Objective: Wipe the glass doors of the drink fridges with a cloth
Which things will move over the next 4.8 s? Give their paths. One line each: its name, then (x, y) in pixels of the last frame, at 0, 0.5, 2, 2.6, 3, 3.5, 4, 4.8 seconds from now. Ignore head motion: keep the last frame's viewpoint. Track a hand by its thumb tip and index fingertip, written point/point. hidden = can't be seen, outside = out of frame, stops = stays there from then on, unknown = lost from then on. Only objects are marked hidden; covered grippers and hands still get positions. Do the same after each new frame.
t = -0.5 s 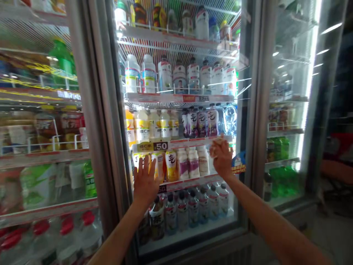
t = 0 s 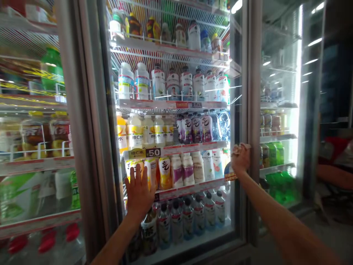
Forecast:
small beige cloth: (239, 150) (212, 149) (159, 166) (180, 186) (193, 177) (224, 154) (232, 170) (199, 179)
left hand: (151, 181)/(145, 166) (143, 190)/(147, 173) (128, 208)/(131, 187) (149, 204)/(153, 184) (161, 198)/(166, 180) (173, 192)/(178, 176) (174, 201)/(179, 185) (161, 221)/(166, 203)
right hand: (233, 150)/(236, 142) (204, 154)/(206, 143) (155, 182)/(153, 171) (177, 189)/(172, 183) (193, 181)/(187, 175) (223, 163)/(222, 152) (230, 180)/(231, 168) (198, 189)/(195, 178)

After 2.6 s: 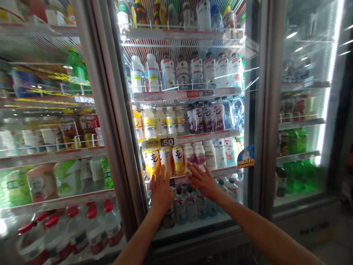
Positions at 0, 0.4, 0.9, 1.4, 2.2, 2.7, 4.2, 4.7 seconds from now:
small beige cloth: (194, 171) (206, 163) (238, 141) (246, 157) (212, 165) (175, 195) (196, 165) (234, 145)
left hand: (167, 186)/(170, 169) (177, 180)/(180, 166) (188, 176)/(191, 162) (189, 184)/(192, 170) (178, 200)/(182, 185) (152, 211)/(158, 193) (172, 174)/(175, 159) (179, 170)/(182, 156)
right hand: (191, 173)/(186, 168) (206, 166)/(200, 161) (236, 149)/(235, 139) (243, 167)/(245, 154) (211, 174)/(208, 164) (178, 197)/(171, 192) (196, 166)/(191, 160) (226, 154)/(225, 143)

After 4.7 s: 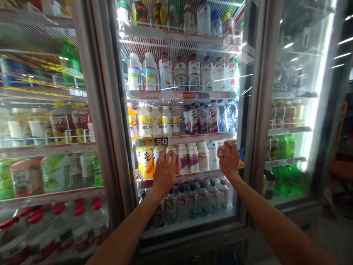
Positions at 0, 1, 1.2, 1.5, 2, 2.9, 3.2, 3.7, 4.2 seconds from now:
small beige cloth: (226, 149) (198, 129) (191, 125) (182, 119) (177, 114) (173, 112) (176, 113) (159, 104) (128, 99)
left hand: (171, 171)/(175, 157) (154, 149)/(151, 136) (149, 143)/(145, 130) (147, 139)/(144, 126) (179, 124)/(177, 112) (170, 115)/(174, 105) (168, 115)/(174, 104) (158, 111)/(162, 100) (140, 110)/(135, 97)

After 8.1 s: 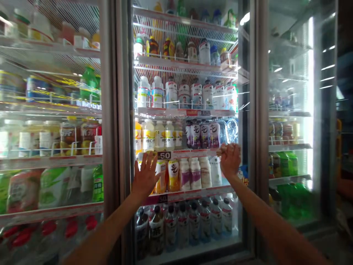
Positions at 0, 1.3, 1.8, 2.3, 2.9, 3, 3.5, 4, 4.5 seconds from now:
small beige cloth: (225, 151) (150, 145) (173, 165) (189, 177) (236, 152) (236, 166) (205, 177) (174, 179) (161, 159)
left hand: (158, 170)/(157, 156) (134, 187)/(135, 170) (147, 185)/(149, 168) (163, 182)/(165, 167) (188, 184)/(191, 170) (191, 189)/(194, 174) (175, 196)/(180, 180) (154, 195)/(156, 178) (142, 196)/(143, 178)
right hand: (219, 153)/(220, 142) (149, 157)/(144, 149) (173, 171)/(166, 164) (192, 178)/(183, 172) (232, 158)/(234, 149) (235, 171)/(235, 161) (208, 180)/(203, 169) (174, 187)/(166, 181) (159, 173)/(152, 164)

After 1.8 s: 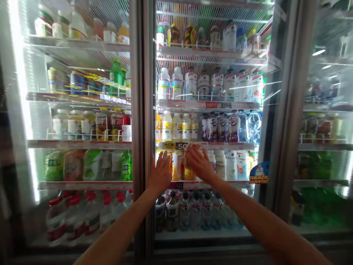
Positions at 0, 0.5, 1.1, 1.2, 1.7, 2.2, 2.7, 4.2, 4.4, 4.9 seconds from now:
small beige cloth: (191, 155) (206, 169) (257, 148) (257, 163) (222, 171) (191, 169) (180, 149) (211, 158) (220, 163) (251, 169)
left hand: (168, 171)/(170, 156) (181, 170)/(184, 157) (205, 175)/(208, 162) (208, 180)/(211, 166) (192, 184)/(197, 170) (173, 181)/(175, 166) (163, 180)/(164, 165) (185, 171)/(186, 158) (188, 175)/(190, 161) (196, 180)/(200, 166)
right hand: (191, 161)/(185, 154) (209, 169)/(200, 163) (253, 154)/(255, 145) (254, 167)/(256, 157) (225, 173)/(220, 162) (191, 176)/(184, 169) (178, 162)/(172, 154) (212, 165)/(205, 156) (220, 171)/(215, 159) (251, 172)/(250, 162)

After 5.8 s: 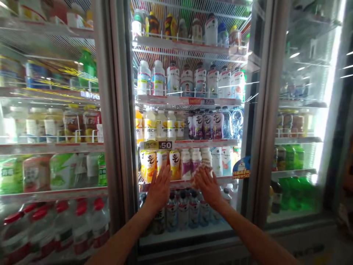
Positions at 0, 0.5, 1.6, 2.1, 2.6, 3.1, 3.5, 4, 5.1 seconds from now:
small beige cloth: (200, 175) (170, 164) (194, 187) (226, 169) (234, 165) (192, 175) (166, 171) (151, 204) (207, 183)
left hand: (169, 185)/(172, 170) (147, 189)/(149, 173) (165, 199)/(169, 183) (190, 197)/(195, 182) (188, 200)/(192, 185) (161, 204)/(165, 188) (143, 212)/(148, 193) (138, 216)/(143, 198) (176, 192)/(182, 177)
right hand: (204, 176)/(196, 168) (169, 175)/(163, 169) (196, 188)/(188, 181) (226, 175)/(225, 166) (231, 173)/(234, 162) (191, 187)/(186, 177) (164, 185)/(158, 176) (151, 208)/(143, 204) (209, 182)/(201, 173)

